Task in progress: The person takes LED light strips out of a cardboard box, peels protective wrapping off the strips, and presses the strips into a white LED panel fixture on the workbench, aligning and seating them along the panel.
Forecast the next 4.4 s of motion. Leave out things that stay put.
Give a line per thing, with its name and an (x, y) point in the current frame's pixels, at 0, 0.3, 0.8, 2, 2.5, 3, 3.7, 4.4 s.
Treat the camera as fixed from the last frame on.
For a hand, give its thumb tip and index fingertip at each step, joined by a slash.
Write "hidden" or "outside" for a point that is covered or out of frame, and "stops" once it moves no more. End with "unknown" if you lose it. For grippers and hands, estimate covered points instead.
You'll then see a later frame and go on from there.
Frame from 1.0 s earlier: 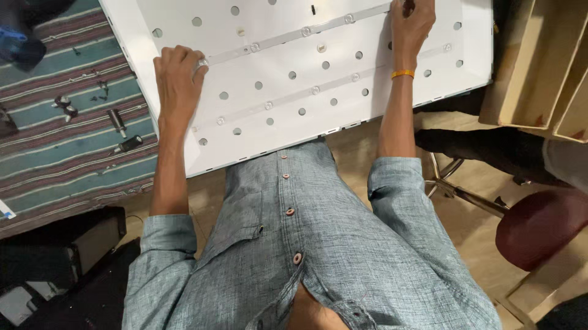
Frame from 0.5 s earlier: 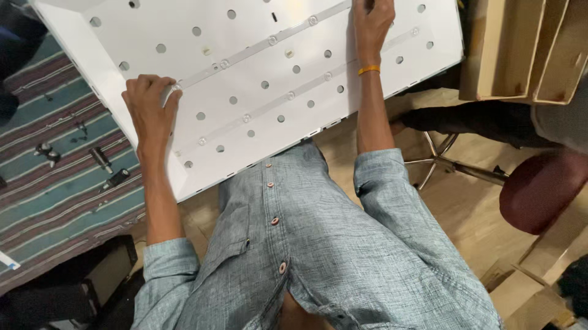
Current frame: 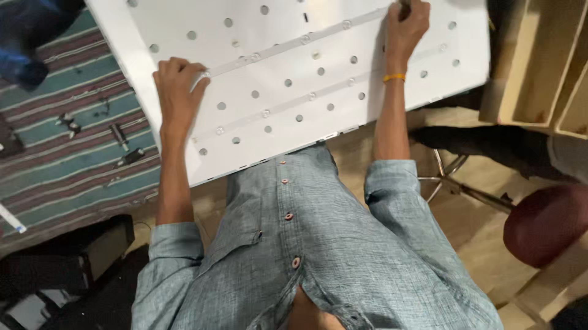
left hand: (211, 79)/(206, 68) (213, 75)/(209, 64) (214, 71)/(208, 57) (176, 105)/(169, 105) (189, 97)/(181, 91) (199, 95)/(191, 83) (210, 96)/(199, 80) (204, 100)/(194, 84)

